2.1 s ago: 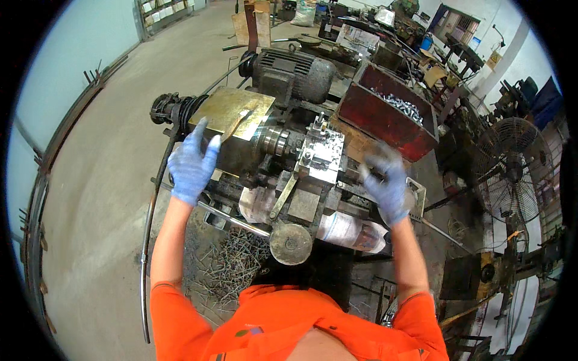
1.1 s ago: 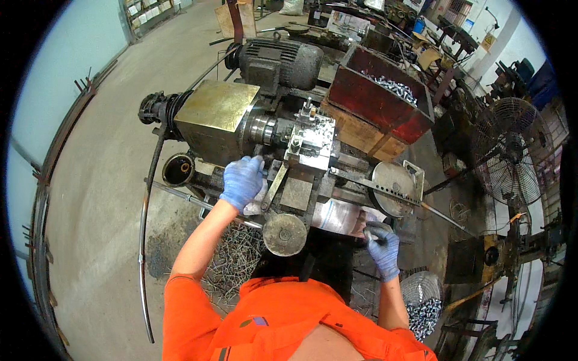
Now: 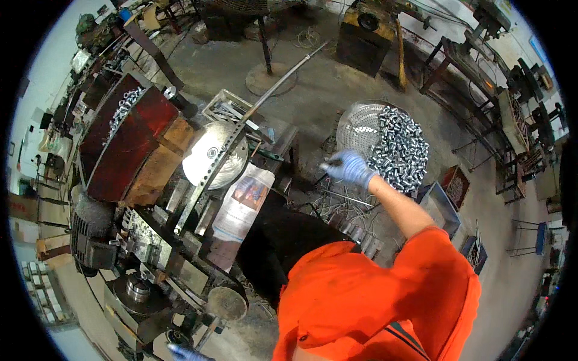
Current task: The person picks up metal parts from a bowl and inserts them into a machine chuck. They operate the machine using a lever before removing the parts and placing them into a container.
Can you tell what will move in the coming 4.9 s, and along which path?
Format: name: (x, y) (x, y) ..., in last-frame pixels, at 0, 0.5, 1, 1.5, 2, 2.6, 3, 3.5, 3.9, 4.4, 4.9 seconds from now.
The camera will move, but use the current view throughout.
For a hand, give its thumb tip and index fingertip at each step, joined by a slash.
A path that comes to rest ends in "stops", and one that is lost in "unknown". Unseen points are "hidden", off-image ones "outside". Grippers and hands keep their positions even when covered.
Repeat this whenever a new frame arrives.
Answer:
long curved clamping lever: (92, 291) (92, 291) (92, 291) (92, 291) (92, 291) (92, 291) (92, 291) (92, 291) (92, 291) outside outside
small shiny metal part: hidden hidden hidden hidden (364, 135) (236, 254) (212, 266) (185, 286) (158, 298) (144, 271) hidden
left hand: (168, 344)/(166, 342) (179, 326)/(178, 326) (179, 326)/(179, 327) (180, 327)/(181, 328) (174, 327)/(175, 323) (225, 261)/(245, 251) (207, 273)/(220, 262) (185, 288)/(195, 291) (180, 329)/(183, 321) outside outside
right hand: (324, 166)/(330, 165) (361, 138)/(370, 137) (357, 142)/(358, 140) (357, 148)/(361, 143) (361, 133)/(362, 135) (263, 273)/(243, 267) (238, 287)/(220, 278) (214, 305)/(193, 297) (174, 303)/(164, 297) (153, 284)/(147, 262) (153, 284)/(144, 263)

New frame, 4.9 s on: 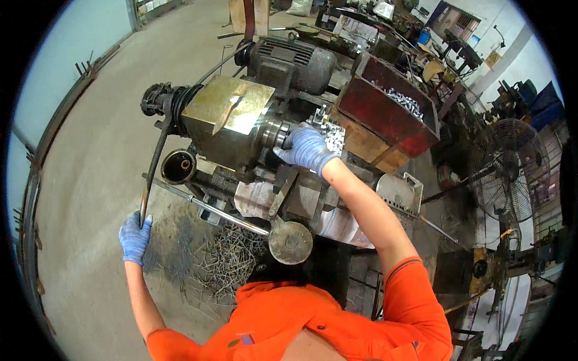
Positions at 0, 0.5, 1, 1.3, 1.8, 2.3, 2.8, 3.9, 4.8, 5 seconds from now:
long curved clamping lever: (148, 190) (143, 202) (113, 192) (112, 187) (128, 210) stops
perforated feed lever with steel handle: (420, 217) (420, 217) (420, 217) (420, 217) (420, 217) (420, 217) (409, 225) stops
lathe tool slide block: (330, 138) (330, 138) (330, 138) (330, 138) (330, 138) (330, 138) (316, 149) stops
left hand: (149, 218)/(139, 215) (145, 252)/(137, 252) (100, 223)/(98, 219) (106, 210)/(102, 205) (210, 213)/(203, 211) (167, 200)/(163, 198) (163, 176)/(167, 186) stops
right hand: (277, 153)/(295, 141) (275, 154)/(292, 144) (277, 152)/(296, 145) (286, 148)/(299, 143) (402, 198)/(406, 196) (432, 228)/(439, 224) (427, 258)/(432, 262) (422, 310)/(426, 311) stops

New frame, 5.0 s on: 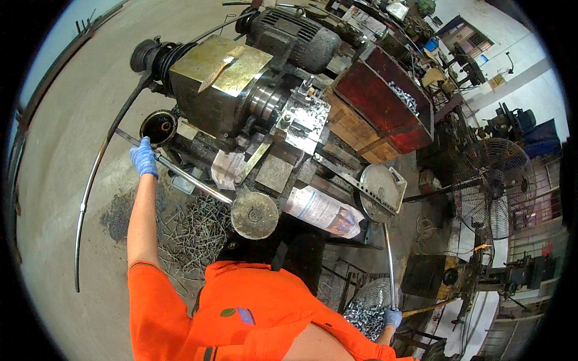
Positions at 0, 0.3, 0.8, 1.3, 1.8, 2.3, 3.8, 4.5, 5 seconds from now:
perforated feed lever with steel handle: (386, 225) (385, 224) (384, 224) (383, 225) (384, 225) (384, 226) (383, 226) (389, 220) (402, 212)
lathe tool slide block: (304, 122) (305, 122) (304, 122) (304, 121) (304, 121) (304, 122) (304, 120) (302, 123) (320, 125)
right hand: (390, 310)/(392, 312) (387, 310)/(393, 311) (387, 310)/(392, 313) (384, 312)/(392, 314) (383, 313)/(390, 315) (382, 312)/(391, 314) (379, 313)/(387, 317) (408, 255)/(416, 256) (381, 232)/(387, 229)

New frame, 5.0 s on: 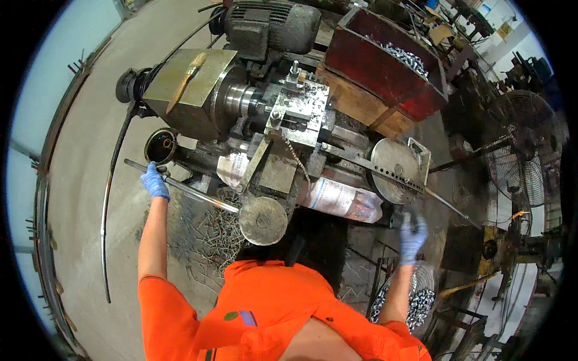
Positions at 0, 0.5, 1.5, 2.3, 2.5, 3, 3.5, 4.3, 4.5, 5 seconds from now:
wooden-handled brush: (186, 83) (186, 83) (186, 83) (186, 83) (186, 83) (186, 83) (186, 83) (190, 88) (184, 84) (169, 79)
long curved clamping lever: (107, 191) (107, 191) (107, 191) (106, 195) (104, 206) (126, 192) (126, 183) (113, 203) stops
small shiny metal part: (265, 106) (265, 106) (265, 106) (265, 106) (266, 104) (278, 97) (291, 90) (349, 211) (362, 220) (352, 224)
left hand: (153, 161)/(156, 164) (154, 157)/(161, 165) (200, 189)/(195, 186) (114, 175)/(114, 171) (101, 193)/(100, 195) (135, 214)/(132, 224) (135, 213)/(129, 215) (188, 105)/(180, 91) (177, 103)/(173, 91) (172, 87)/(170, 82)
right hand: (405, 215)/(413, 211) (326, 218)/(332, 208) (453, 192)/(449, 205) (381, 111)/(385, 107) (270, 107)/(280, 98) (246, 115)/(268, 106) (287, 92)/(308, 92) (347, 212)/(351, 205) (359, 219)/(362, 214) (347, 223)/(351, 220)

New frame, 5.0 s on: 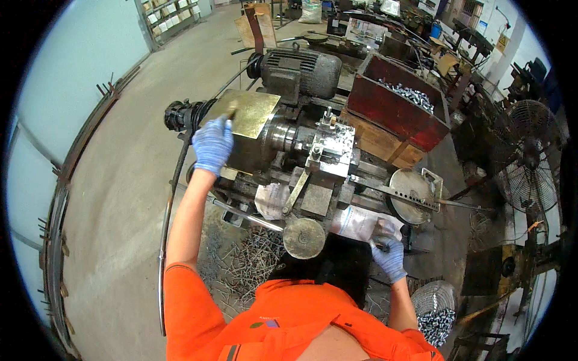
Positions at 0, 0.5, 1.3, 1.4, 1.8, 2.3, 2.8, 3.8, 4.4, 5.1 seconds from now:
wooden-handled brush: (227, 116) (301, 150) (240, 118) stops
long curved clamping lever: (167, 214) (167, 214) (167, 214) (167, 214) (167, 214) (167, 214) (167, 214) (167, 214) (167, 214) (173, 203)
small shiny metal part: (376, 244) (382, 248) (376, 260) (383, 270) (424, 314) hidden hidden hidden hidden hidden
small shiny metal part: hidden hidden hidden hidden hidden hidden (444, 294) (343, 202) (339, 199) (297, 145)
left hand: (229, 122)/(226, 118) (298, 159)/(296, 152) (224, 130)/(217, 122) (213, 140)/(206, 134) (253, 186)/(249, 188) (250, 187)/(247, 189) (253, 180)/(251, 184) (344, 203)/(342, 211) (253, 175)/(250, 174) (176, 222)/(174, 226)
right hand: (372, 243)/(375, 240) (379, 248)/(382, 247) (385, 263)/(389, 266) (392, 273)/(395, 276) (425, 311)/(427, 316) (426, 305)/(428, 312) (446, 292)/(440, 290) (328, 230)/(341, 218) (330, 220)/(338, 211) (291, 157)/(302, 152)

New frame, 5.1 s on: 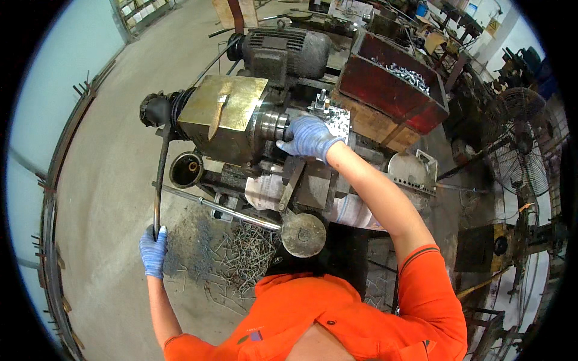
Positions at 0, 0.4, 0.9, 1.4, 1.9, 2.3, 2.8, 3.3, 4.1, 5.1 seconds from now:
long curved clamping lever: (157, 208) (155, 224) (122, 210) (134, 213) stops
perforated feed lever with steel handle: (437, 185) (437, 185) (437, 185) (437, 185) (437, 185) (439, 189) (432, 200) (425, 212) stops
lathe tool slide block: (332, 125) (332, 125) (332, 125) (332, 125) (332, 125) (330, 134) (328, 134) (322, 133) stops
left hand: (164, 227)/(162, 231) (163, 248)/(154, 246) (116, 229)/(114, 226) (193, 207)/(188, 207) (212, 204)/(208, 203) (171, 192)/(173, 194) (166, 183)/(173, 190) (176, 180)/(178, 182) stops
right hand: (281, 147)/(293, 139) (279, 146)/(295, 135) (281, 143)/(303, 137) (342, 142)/(348, 137) (426, 195)/(430, 194) (445, 199)/(455, 187) (456, 230)/(463, 228) (446, 291)/(449, 293) (444, 295)/(448, 296) (440, 296)/(445, 298)

